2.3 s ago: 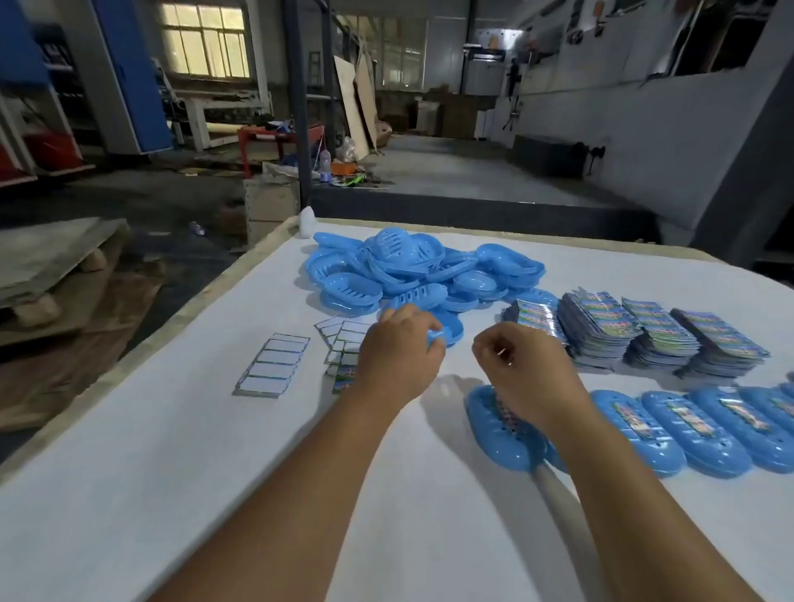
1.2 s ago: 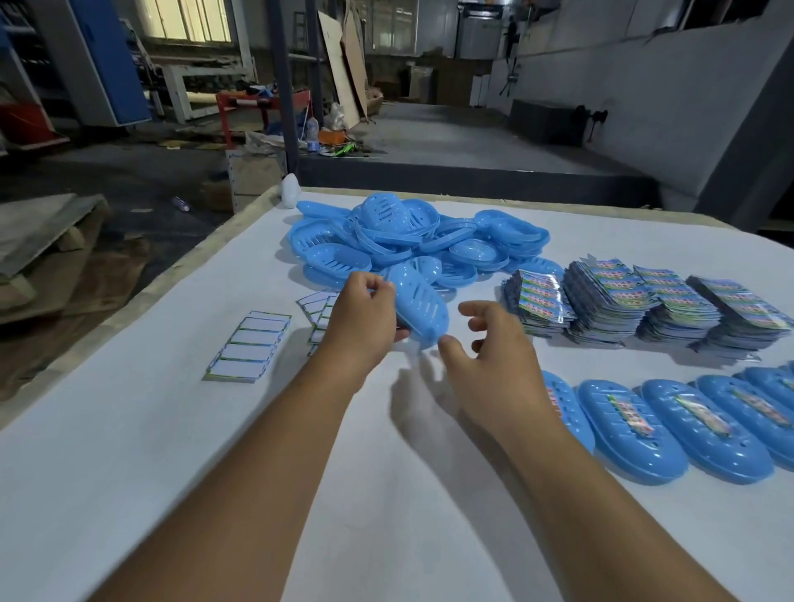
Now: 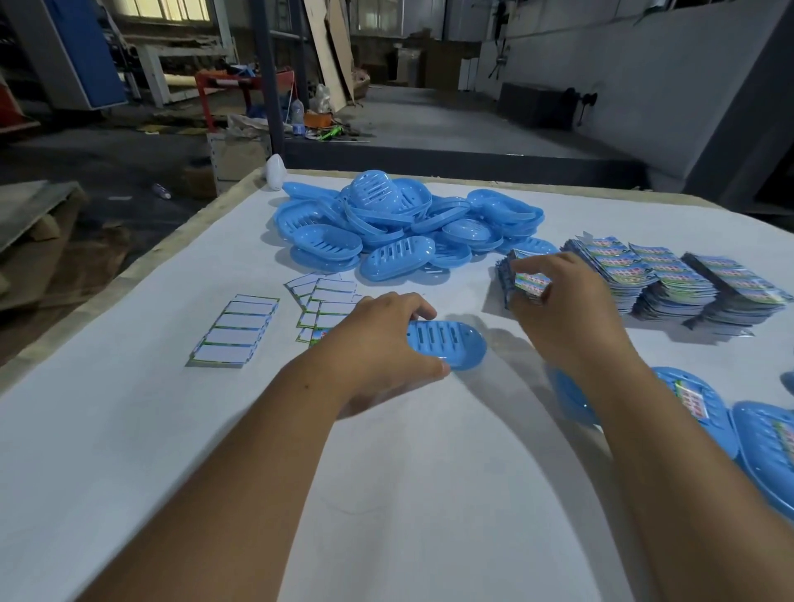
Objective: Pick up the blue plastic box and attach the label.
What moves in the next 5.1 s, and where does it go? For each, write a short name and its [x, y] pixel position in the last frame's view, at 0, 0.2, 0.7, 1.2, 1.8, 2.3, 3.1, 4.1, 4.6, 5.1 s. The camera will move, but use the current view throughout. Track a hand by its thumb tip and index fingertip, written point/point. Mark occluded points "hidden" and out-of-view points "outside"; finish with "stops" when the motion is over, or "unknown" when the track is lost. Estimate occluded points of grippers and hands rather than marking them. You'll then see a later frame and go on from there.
sheet of colorful labels: [531, 276] [535, 275] [533, 272] [510, 271] [458, 325] [460, 327] [452, 338] [346, 336] [320, 321] [320, 321]
small colorful label: hidden hidden hidden hidden [455, 287] [460, 288] [458, 296] [481, 287] [465, 294] [467, 299]
small colorful label: hidden hidden hidden hidden [462, 336] [465, 337] [457, 345] [355, 335] hidden hidden
left hand: [448, 366]/[436, 312] [448, 369]/[436, 312] [454, 367]/[439, 315] [413, 246]/[430, 297] [456, 301]/[447, 312] [439, 282]/[442, 294] [433, 285]/[433, 307] [323, 275]/[315, 285] [388, 265]/[384, 285] [466, 291]/[463, 306]
right hand: [517, 292]/[510, 265] [527, 294]/[534, 272] [543, 303]/[527, 296] [496, 270]/[487, 259] [483, 281]/[497, 277] [477, 279]/[487, 279] [467, 294]/[461, 311] [496, 291]/[504, 304] [474, 292]/[481, 310] [469, 298]/[469, 309]

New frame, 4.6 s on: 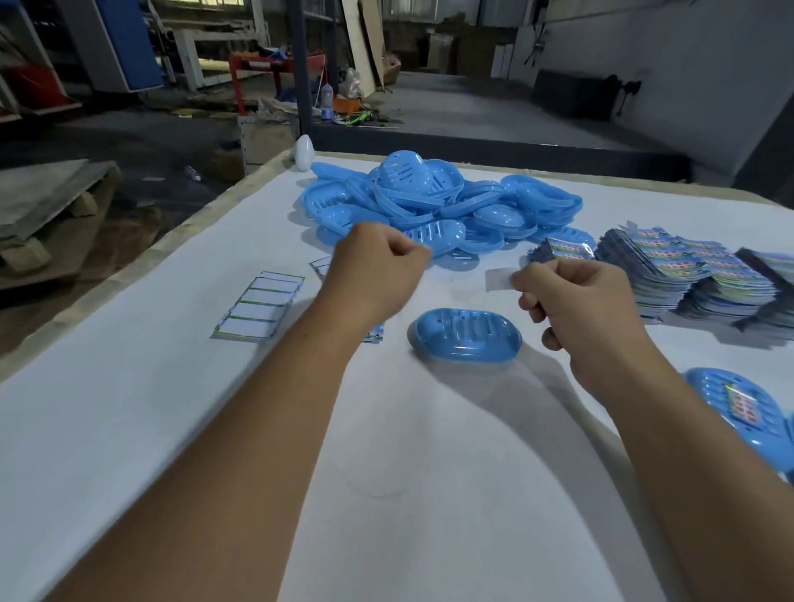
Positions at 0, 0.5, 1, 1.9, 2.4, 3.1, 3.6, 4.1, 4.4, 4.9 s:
blue plastic soap box: [466, 335] [466, 335] [466, 335] [483, 340] [484, 341] [484, 343] [486, 339] [534, 364] [596, 363] [652, 356]
small colorful label: [502, 279] [506, 285] [499, 273] [479, 310] [479, 316] [474, 325] [503, 336] [533, 349] hidden hidden
left hand: [420, 247]/[415, 268] [503, 276]/[500, 292] [480, 271]/[478, 283] [469, 292]/[439, 315] [467, 303]/[440, 320] [461, 311]/[435, 318] [458, 295]/[435, 282] [445, 273]/[432, 270] [452, 281]/[440, 281] [453, 283]/[443, 286]
right hand: [512, 278]/[519, 297] [507, 283]/[505, 296] [513, 269]/[510, 286] [486, 300]/[509, 327] [486, 300]/[510, 325] [478, 314]/[500, 336] [463, 323]/[463, 287] [499, 342]/[532, 333] [562, 349]/[579, 325] [624, 346]/[633, 324]

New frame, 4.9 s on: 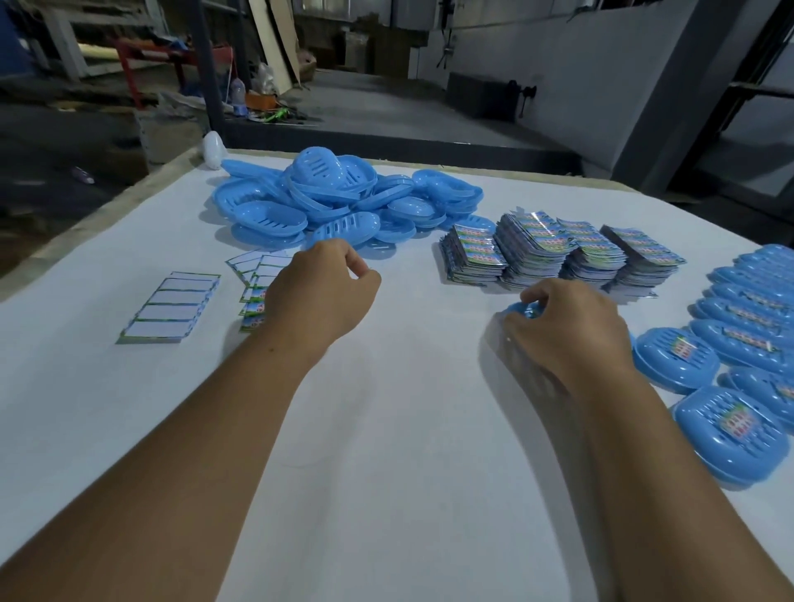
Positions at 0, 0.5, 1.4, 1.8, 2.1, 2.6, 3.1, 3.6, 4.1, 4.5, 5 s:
blue plastic soap box: [526, 314] [535, 319] [554, 328] stops
blue plastic soap box: [344, 230] [344, 230] [355, 220] [377, 229] [398, 276] [390, 306] [389, 311] stops
sheet of colorful labels: [258, 288] [258, 288] [258, 288] [258, 288] [258, 288] [258, 288] [258, 288] [274, 299] [272, 291] [321, 254] [382, 265]
small colorful label: hidden hidden hidden hidden hidden hidden hidden hidden hidden [332, 245] [384, 253]
small colorful label: hidden hidden hidden hidden hidden hidden hidden hidden hidden [324, 266] [381, 277]
left hand: [365, 269]/[356, 273] [368, 278]/[360, 284] [324, 234]/[330, 207] [342, 230]/[351, 218] [371, 276]/[379, 266] [391, 329]/[383, 275] [392, 325]/[389, 273] [295, 305]/[242, 274] [269, 297]/[244, 281] [316, 234]/[313, 242] [354, 246]/[359, 261]
right hand: [513, 311]/[520, 293] [408, 273]/[412, 259] [389, 266]/[387, 256] [398, 238]/[422, 203] [385, 277]/[386, 265] [393, 331]/[388, 271] [392, 334]/[389, 280] [390, 290]/[398, 257] [383, 294]/[389, 264] [385, 257]/[397, 247] [406, 247]/[428, 243]

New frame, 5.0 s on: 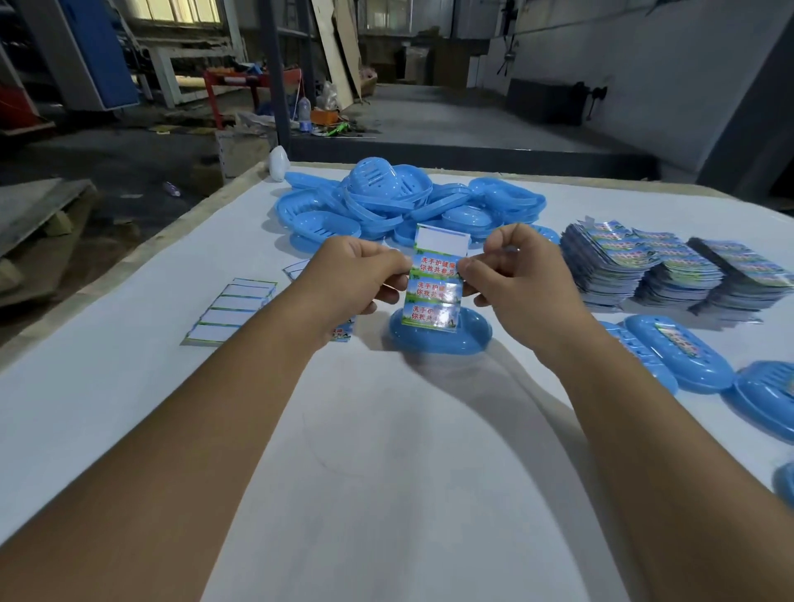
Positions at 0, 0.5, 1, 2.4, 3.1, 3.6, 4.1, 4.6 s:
sheet of colorful labels: [435, 279] [445, 282] [447, 284] [331, 307] [315, 294] stops
small colorful label: [438, 266] [440, 269] [443, 275] [447, 282] [446, 283] [433, 278] [440, 281] [440, 302]
left hand: [407, 258]/[412, 273] [419, 264]/[425, 279] [431, 268]/[435, 283] [316, 263]/[305, 270] [445, 277]/[445, 293] [434, 273]/[428, 292] [417, 278]/[417, 297] [432, 287]/[411, 311]
right hand: [462, 259]/[486, 255] [436, 270]/[447, 285] [449, 270]/[442, 286] [463, 278]/[460, 298] [453, 277]/[445, 285] [451, 280]/[432, 290] [451, 276]/[454, 290] [444, 291]/[477, 318]

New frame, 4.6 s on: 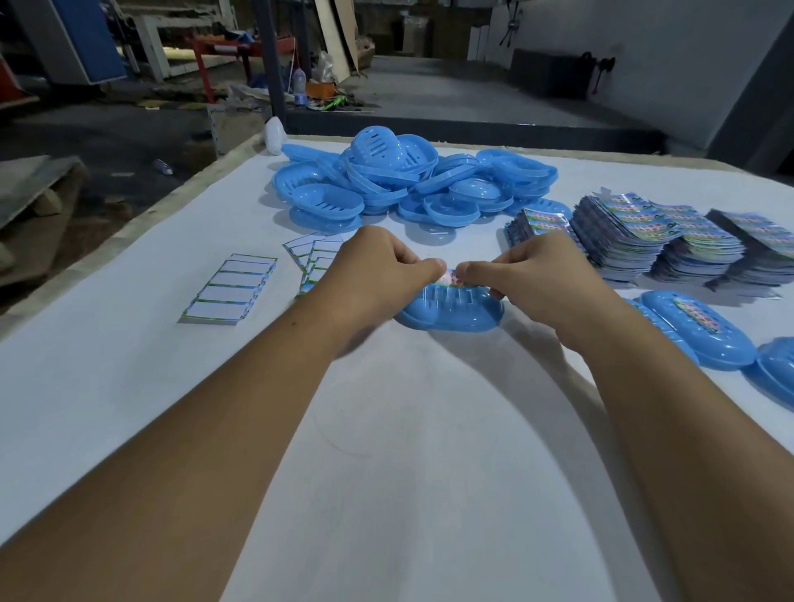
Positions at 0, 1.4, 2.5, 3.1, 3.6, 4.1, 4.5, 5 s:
blue plastic soap box: [450, 307] [455, 311] [467, 324] [586, 324] [623, 322] [641, 322] [658, 323] [658, 323]
small colorful label: [449, 277] [449, 288] [476, 303] hidden hidden hidden [645, 317] [645, 317]
left hand: [441, 261]/[419, 286] [442, 279]/[417, 281] [423, 244]/[410, 236] [434, 249]/[420, 242] [435, 252]/[421, 248] [430, 261]/[416, 268] [360, 237]/[358, 248] [349, 214]/[340, 210]
right hand: [454, 265]/[488, 293] [448, 284]/[483, 302] [439, 320]/[445, 289] [557, 309]/[574, 299] [597, 303]/[614, 289] [465, 255]/[467, 245] [477, 256]/[472, 251] [467, 248]/[464, 241]

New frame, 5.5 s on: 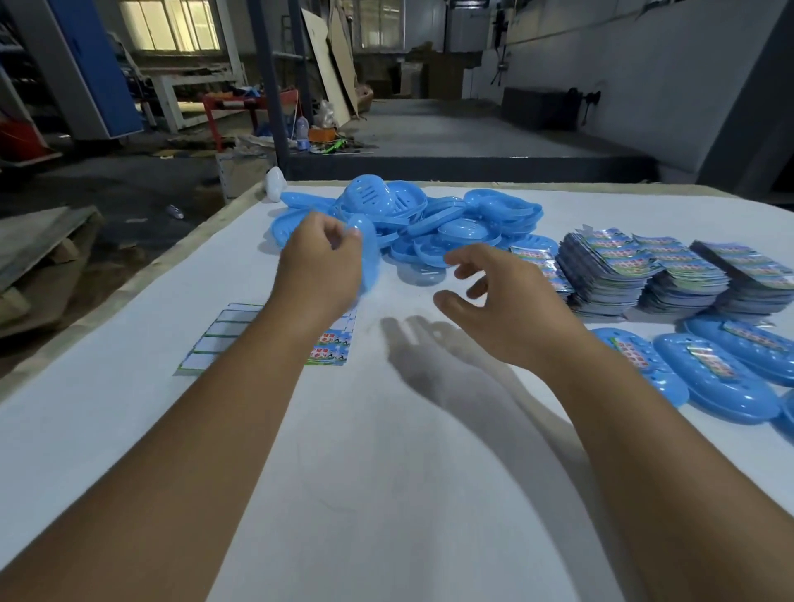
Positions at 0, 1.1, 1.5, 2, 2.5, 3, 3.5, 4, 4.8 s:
blue plastic soap box: [360, 252] [443, 335] [440, 339] [437, 342] [444, 343] stops
sheet of colorful labels: [333, 335] [333, 335] [333, 335] [297, 334] [302, 296] [402, 291] [406, 296] [393, 301] [360, 308]
small colorful label: hidden hidden hidden hidden [350, 295] [429, 292] [432, 298] [429, 300] [435, 297]
left hand: [350, 223]/[349, 236] [398, 293]/[393, 287] [349, 286]/[334, 289] [331, 328]/[298, 297] [338, 275]/[330, 283] [402, 290]/[403, 293] [410, 293]/[411, 306] [419, 294]/[425, 305] [364, 289]/[367, 309]
right hand: [437, 294]/[444, 259] [441, 356]/[436, 308] [428, 344]/[434, 302] [427, 328]/[437, 294] [429, 311]/[434, 290] [444, 283]/[453, 252] [437, 292]/[457, 268] [422, 290]/[431, 311] [452, 291]/[459, 310]

